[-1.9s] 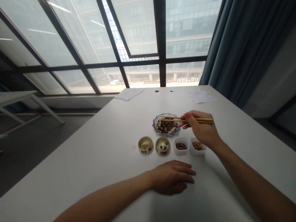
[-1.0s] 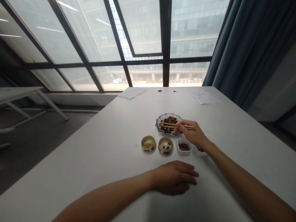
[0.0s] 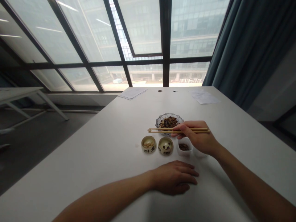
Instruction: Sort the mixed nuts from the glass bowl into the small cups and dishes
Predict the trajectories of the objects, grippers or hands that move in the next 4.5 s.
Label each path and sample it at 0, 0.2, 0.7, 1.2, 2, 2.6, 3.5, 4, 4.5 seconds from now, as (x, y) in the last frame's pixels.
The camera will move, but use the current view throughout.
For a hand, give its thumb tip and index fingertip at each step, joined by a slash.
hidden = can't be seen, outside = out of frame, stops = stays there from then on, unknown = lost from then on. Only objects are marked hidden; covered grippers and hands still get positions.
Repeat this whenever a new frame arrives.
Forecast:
pair of wooden chopsticks: (179, 130) (178, 134) (184, 125) (179, 127) (178, 128) (184, 123) (193, 121) (185, 127) (182, 129)
right hand: (178, 125)/(173, 130) (176, 128)/(171, 134) (180, 119)/(177, 123) (176, 123)/(174, 127) (175, 124)/(173, 128) (182, 116)/(179, 122) (188, 114)/(184, 120) (180, 121)/(179, 128) (177, 123)/(177, 129)

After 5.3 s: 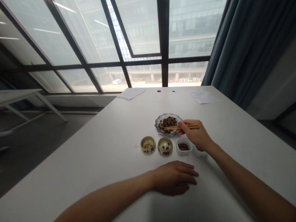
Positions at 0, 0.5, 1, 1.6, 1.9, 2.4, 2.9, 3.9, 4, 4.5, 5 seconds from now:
pair of wooden chopsticks: (181, 128) (195, 127) (195, 128) (191, 121) (183, 125) (182, 126) (187, 123) (193, 133) (194, 132) (200, 121) (205, 120)
right hand: (178, 121)/(177, 129) (188, 118)/(187, 125) (188, 119)/(188, 127) (187, 114)/(185, 121) (180, 120)/(180, 127) (179, 121)/(179, 127) (183, 117)/(183, 125) (185, 134)/(186, 138) (187, 131)/(187, 136) (194, 113)/(193, 121) (211, 108)/(207, 116)

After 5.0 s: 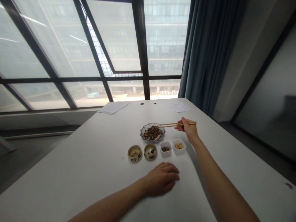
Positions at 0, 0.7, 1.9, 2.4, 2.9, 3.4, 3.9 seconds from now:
pair of wooden chopsticks: (178, 125) (178, 127) (168, 126) (167, 127) (168, 127) (170, 126) (176, 132)
small brown nut: hidden hidden hidden hidden hidden (155, 128) (165, 142)
right hand: (180, 116)/(179, 122) (183, 121)/(182, 124) (171, 120)/(171, 124) (170, 121)/(169, 125) (171, 120)/(171, 125) (174, 120)/(175, 124) (177, 122)/(179, 126)

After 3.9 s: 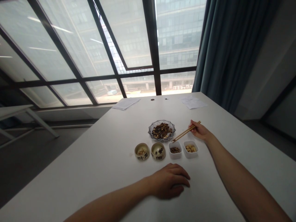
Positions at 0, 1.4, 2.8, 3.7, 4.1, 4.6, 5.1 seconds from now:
pair of wooden chopsticks: (186, 131) (181, 124) (185, 132) (180, 125) (180, 125) (182, 125) (186, 132)
small brown nut: hidden hidden hidden hidden hidden (164, 126) (174, 143)
right hand: (188, 120)/(191, 125) (185, 117)/(183, 122) (188, 120)/(190, 125) (183, 118)/(183, 123) (183, 117)/(182, 124) (187, 115)/(185, 122) (189, 119)/(192, 125)

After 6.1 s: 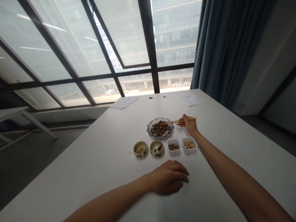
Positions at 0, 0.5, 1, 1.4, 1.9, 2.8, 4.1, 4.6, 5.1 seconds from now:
pair of wooden chopsticks: (179, 121) (178, 122) (178, 122) (177, 122) (174, 122) (184, 126) (181, 121) (180, 121) (183, 120)
right hand: (182, 113)/(181, 120) (180, 114)/(180, 120) (183, 113)/(181, 120) (180, 115)/(180, 120) (178, 116)/(177, 120) (188, 115)/(189, 121) (186, 114)/(183, 119) (183, 114)/(181, 119) (190, 110)/(186, 118)

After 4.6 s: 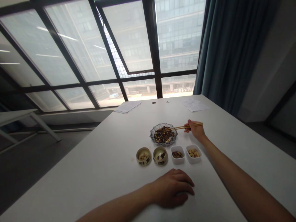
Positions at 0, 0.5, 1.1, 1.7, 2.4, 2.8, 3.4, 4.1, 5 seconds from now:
pair of wooden chopsticks: (185, 127) (188, 126) (187, 137) (185, 127) (183, 128) (187, 129) (190, 134) (184, 128) (187, 128)
small brown nut: hidden (169, 128) (174, 149) hidden hidden hidden hidden hidden hidden
right hand: (188, 120)/(186, 125) (194, 117)/(191, 124) (191, 122)/(193, 129) (190, 119)/(186, 125) (188, 120)/(184, 126) (192, 119)/(192, 125) (193, 120)/(195, 128) (187, 122)/(184, 127) (193, 117)/(193, 125)

